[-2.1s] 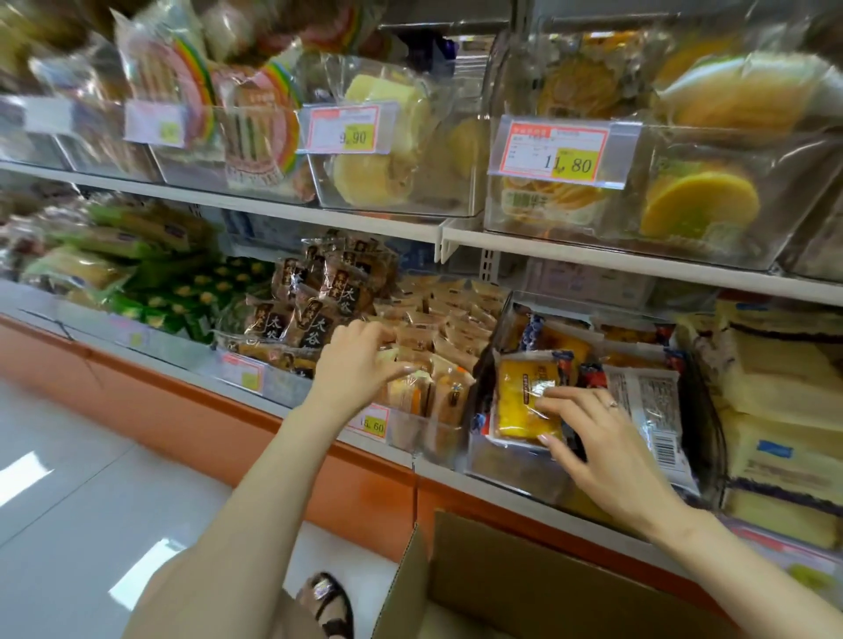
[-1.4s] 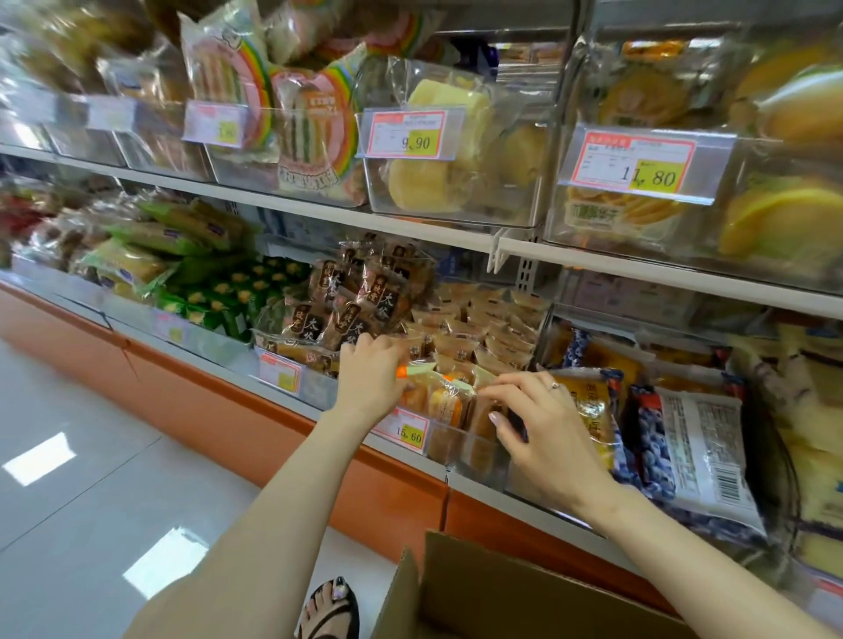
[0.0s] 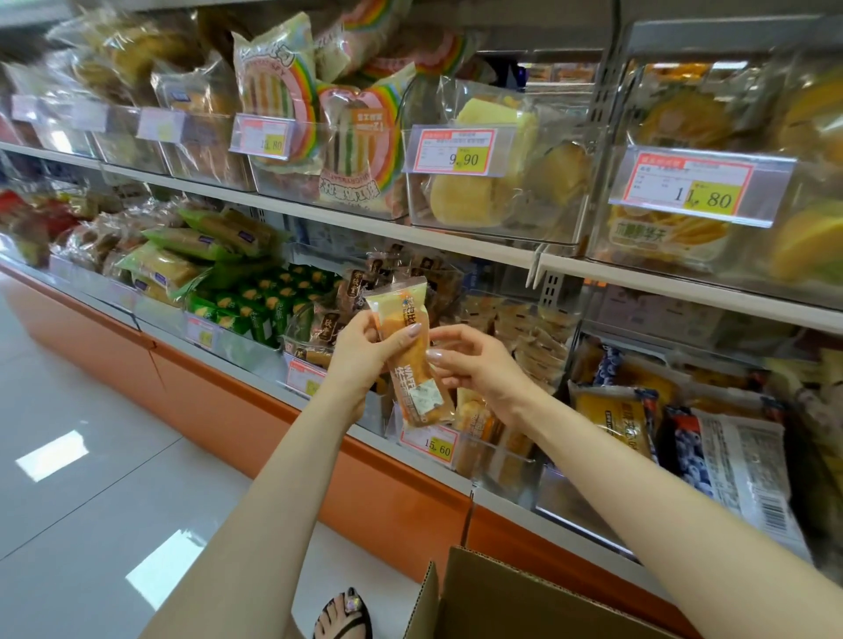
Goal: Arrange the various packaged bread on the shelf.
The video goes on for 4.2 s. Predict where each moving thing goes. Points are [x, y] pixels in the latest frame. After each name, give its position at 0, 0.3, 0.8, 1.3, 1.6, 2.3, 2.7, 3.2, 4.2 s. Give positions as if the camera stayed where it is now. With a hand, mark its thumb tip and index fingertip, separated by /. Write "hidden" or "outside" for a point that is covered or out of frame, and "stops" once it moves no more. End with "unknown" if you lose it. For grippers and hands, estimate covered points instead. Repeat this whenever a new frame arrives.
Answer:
small wrapped bread stick with orange stripe: [411, 353] [404, 334] [426, 361] [439, 384] stops
small wrapped bread stick with orange stripe: [474, 422] [474, 422] [474, 422] [474, 418] [472, 415] [449, 361] [437, 318] [488, 381] [480, 408]
left hand: [416, 328]/[404, 315] [397, 306]/[379, 302] [433, 344]/[418, 321] [421, 406]/[417, 381] [432, 384]/[427, 358] [431, 340]/[420, 331] [396, 321]/[394, 325] [468, 383]/[456, 346] [474, 392]/[468, 373]
right hand: [425, 353]/[422, 337] [429, 374]/[436, 336] [473, 374]/[471, 355] [471, 404]/[480, 380] [473, 395]/[484, 394] [481, 371]/[494, 319] [491, 355]/[498, 332] [511, 357]/[511, 352] [526, 406]/[528, 377]

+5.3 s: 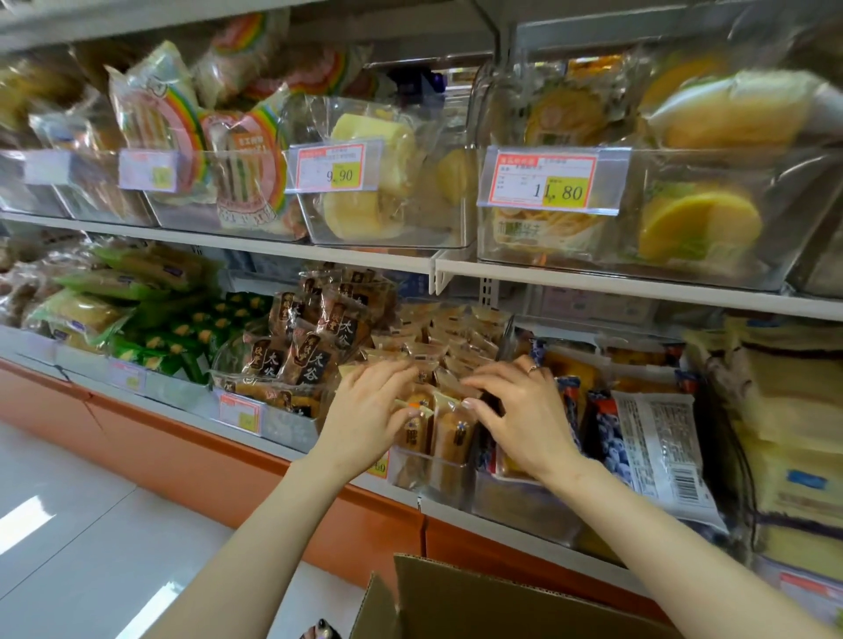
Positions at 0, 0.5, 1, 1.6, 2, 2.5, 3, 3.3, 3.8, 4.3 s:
small wrapped bread stick with orange stripe: hidden hidden hidden hidden [382, 368] [364, 378] [366, 377] [367, 367] [364, 376] [354, 402]
left hand: [419, 411]/[414, 382] [417, 397]/[421, 382] [422, 370]/[414, 364] [411, 377]/[425, 360] [370, 343]/[368, 340] [347, 369]/[353, 354] [350, 361]/[362, 354] [348, 334]/[362, 339] [364, 374]/[352, 361] [346, 366]/[343, 361]
right hand: [465, 397]/[463, 380] [461, 396]/[452, 393] [462, 337]/[456, 333] [434, 338]/[440, 336] [468, 357]/[476, 345] [385, 353]/[390, 347] [385, 341]/[388, 339] [386, 342]/[375, 340] [371, 366]/[371, 359] [408, 359]/[409, 356]

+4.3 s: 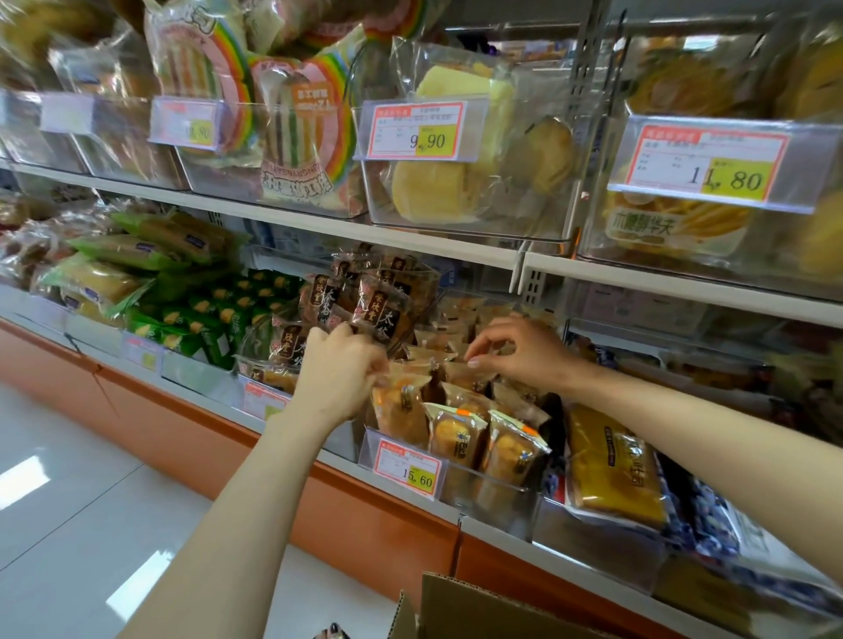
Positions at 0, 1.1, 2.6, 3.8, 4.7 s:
small wrapped bread stick with orange stripe: [400, 406] hidden [393, 374] stops
left hand: [393, 364]/[389, 358] [451, 399]/[455, 381] [522, 449]/[513, 393] [510, 427]/[494, 390] [507, 417]/[495, 386]
right hand: [464, 362]/[464, 358] [547, 366]/[543, 362] [549, 326]/[554, 323] [531, 356]/[542, 352] [539, 348]/[545, 353]

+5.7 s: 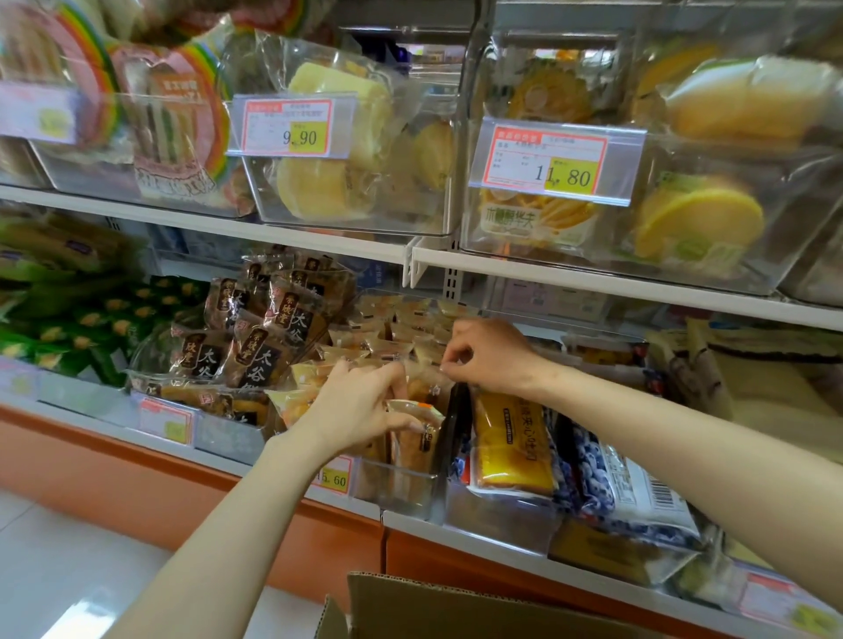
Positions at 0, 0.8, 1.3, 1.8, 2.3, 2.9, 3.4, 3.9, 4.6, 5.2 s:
yellow toast packet with blueberry trim: [512, 441] [512, 441] [511, 439] [516, 440] [519, 433] [536, 439] [517, 452] [518, 455] [524, 456] [531, 472]
yellow toast packet with blueberry trim: hidden hidden [553, 363] [553, 363] [553, 363] [553, 363] [536, 370] [533, 385] [521, 364] [534, 388]
left hand: [431, 419]/[408, 384] [437, 415]/[431, 372] [422, 439]/[398, 398] [511, 493]/[501, 408] [511, 502]/[484, 391] [525, 420]/[497, 361] [500, 420]/[487, 381] [503, 436]/[479, 410] [518, 432]/[498, 359] [524, 441]/[503, 388]
right hand: [434, 363]/[441, 369] [434, 380]/[441, 377] [478, 370]/[477, 367] [534, 408]/[541, 372] [519, 451]/[524, 381] [555, 431]/[548, 393] [525, 378]/[532, 328] [525, 368]/[532, 358] [551, 345]/[562, 346] [582, 403]/[583, 372]

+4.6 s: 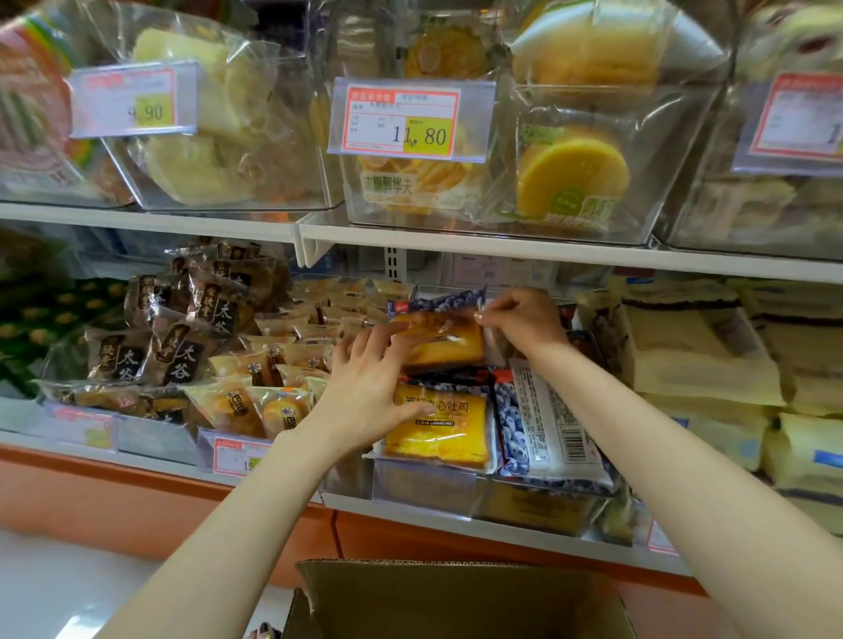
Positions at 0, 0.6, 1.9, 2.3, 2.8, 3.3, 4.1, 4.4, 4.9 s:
yellow toast packet with blueberry trim: [441, 336] [451, 358] [457, 374] [458, 378] [449, 373] stops
yellow toast packet with blueberry trim: hidden [455, 325] [455, 325] [455, 325] [451, 329] [451, 312] [451, 315] [442, 311] [437, 315]
left hand: [438, 403]/[419, 333] [436, 411]/[429, 361] [465, 433]/[461, 373] stops
right hand: [474, 315]/[484, 314] [500, 369]/[503, 338] [520, 450]/[494, 392] [491, 332]/[485, 308] [450, 322]/[441, 303] [462, 308]/[453, 288] [454, 295]/[425, 287] [452, 334]/[446, 320] [461, 335]/[448, 313]

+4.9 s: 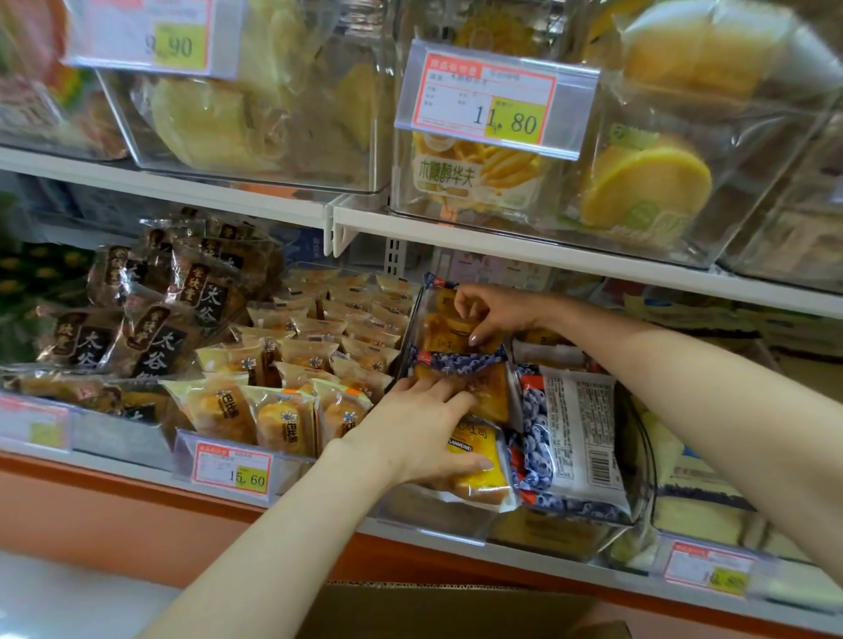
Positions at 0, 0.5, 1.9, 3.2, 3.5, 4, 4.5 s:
yellow toast packet with blueberry trim: [473, 385] [472, 383] [473, 390] [462, 385] [462, 364] [455, 362] [470, 363]
yellow toast packet with blueberry trim: [456, 320] [460, 319] [478, 294] stops
left hand: [491, 454]/[483, 389] [491, 454]/[481, 389] [482, 434]/[481, 370] [455, 401]/[454, 348] [457, 357]/[457, 295] [435, 354]/[442, 301] [452, 392]/[451, 340]
right hand: [472, 343]/[461, 319] [463, 329]/[465, 292] [478, 298]/[477, 267] [497, 357]/[490, 329] [501, 389]/[478, 345] [494, 384]/[455, 356] [474, 407]/[459, 373]

